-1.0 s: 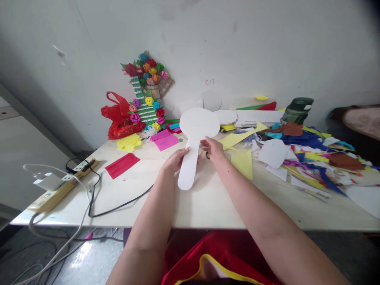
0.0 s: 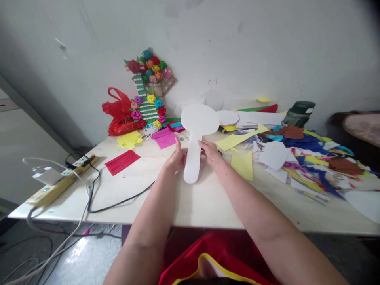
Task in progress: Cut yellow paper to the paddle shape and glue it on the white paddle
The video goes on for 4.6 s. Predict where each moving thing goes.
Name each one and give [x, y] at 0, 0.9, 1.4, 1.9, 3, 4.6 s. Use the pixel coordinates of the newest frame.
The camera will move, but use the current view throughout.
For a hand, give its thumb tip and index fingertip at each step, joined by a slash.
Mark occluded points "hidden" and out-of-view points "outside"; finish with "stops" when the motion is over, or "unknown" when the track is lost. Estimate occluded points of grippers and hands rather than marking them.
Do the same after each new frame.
white paddle: [197, 135] [190, 134] [179, 130] [178, 128] [174, 133] [200, 131]
left hand: [177, 140]/[199, 150] [188, 146]/[190, 147] [182, 142]/[183, 143] [181, 141]/[183, 143] [178, 141]/[180, 142] [184, 144]/[188, 141]
right hand: [198, 142]/[199, 146] [197, 140]/[195, 146] [194, 141]/[192, 151] [189, 149]/[193, 153] [191, 150]/[196, 154] [210, 133]/[207, 137]

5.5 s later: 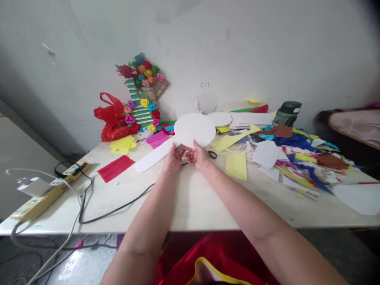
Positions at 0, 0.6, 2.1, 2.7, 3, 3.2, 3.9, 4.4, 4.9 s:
white paddle: [181, 137] [178, 137] [167, 137] [166, 138] [167, 138] [169, 139] [171, 140] stops
black-handled scissors: [210, 154] [210, 154] [204, 151] [200, 156] [196, 156] stops
left hand: [175, 142]/[179, 142] [175, 144]/[177, 146] [162, 144]/[166, 145] [161, 144]/[166, 144] [162, 144]/[166, 144] [163, 144]/[167, 144] stops
right hand: [194, 141]/[185, 149] [191, 143]/[188, 148] [208, 155]/[206, 153] [203, 161]/[204, 159] [199, 163]/[199, 161] [198, 162]/[196, 160] stops

